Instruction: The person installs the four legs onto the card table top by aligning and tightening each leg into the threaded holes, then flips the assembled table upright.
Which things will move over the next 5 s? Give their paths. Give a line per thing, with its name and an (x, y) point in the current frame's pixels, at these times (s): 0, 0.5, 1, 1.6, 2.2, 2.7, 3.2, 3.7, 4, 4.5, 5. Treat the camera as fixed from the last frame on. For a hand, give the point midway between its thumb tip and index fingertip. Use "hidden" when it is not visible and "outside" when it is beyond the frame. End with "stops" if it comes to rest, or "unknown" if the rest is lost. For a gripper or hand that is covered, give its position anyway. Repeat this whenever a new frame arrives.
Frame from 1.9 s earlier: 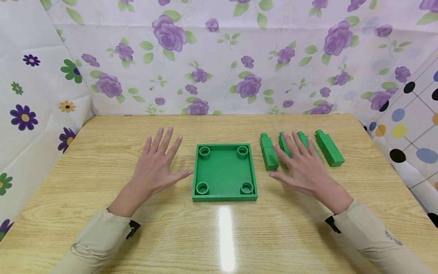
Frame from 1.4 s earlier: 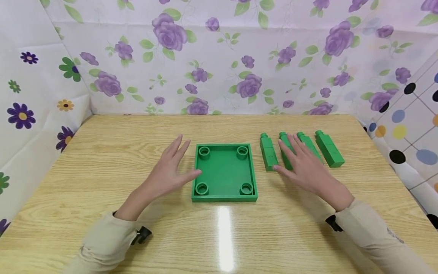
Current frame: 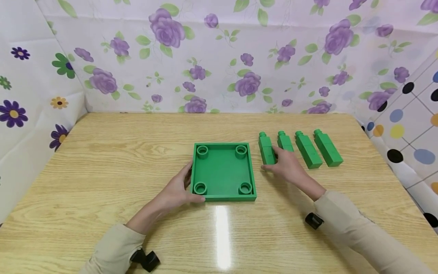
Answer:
green square table leg: (267, 150) (265, 148) (261, 136) (245, 133) (231, 127) (218, 128) (205, 135) (201, 139) stops
right hand: (264, 155) (267, 152) (265, 141) (255, 130) (242, 115) (218, 114) (197, 121) (192, 127) (197, 124) (196, 129) (195, 133)

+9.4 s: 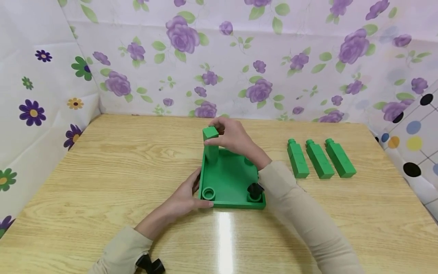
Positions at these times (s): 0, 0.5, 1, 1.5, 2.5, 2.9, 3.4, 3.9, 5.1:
right hand: (205, 135) (205, 136) (205, 133) (207, 133) (205, 134) (205, 135) (206, 135) (205, 134) (278, 147)

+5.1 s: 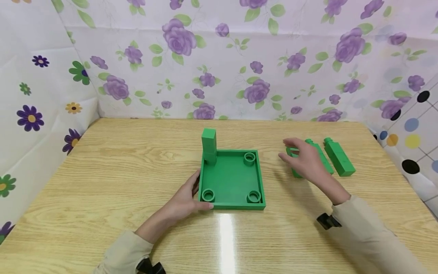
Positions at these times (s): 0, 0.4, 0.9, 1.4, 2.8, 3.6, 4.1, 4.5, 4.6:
green square table leg: (294, 157) (294, 157) (297, 157) (296, 157) (286, 144) (268, 136) (255, 143) stops
right hand: (277, 147) (291, 155) (293, 161) (293, 170) (296, 136) (268, 123) (249, 131) stops

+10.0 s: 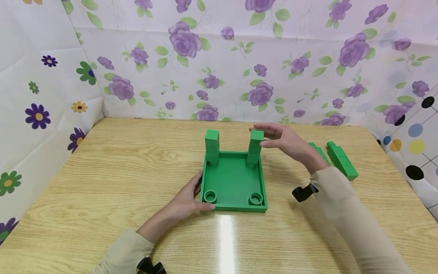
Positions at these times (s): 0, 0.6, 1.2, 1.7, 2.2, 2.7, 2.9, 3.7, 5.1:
right hand: (254, 134) (251, 137) (251, 138) (250, 139) (250, 140) (250, 141) (250, 139) (251, 139) (248, 142)

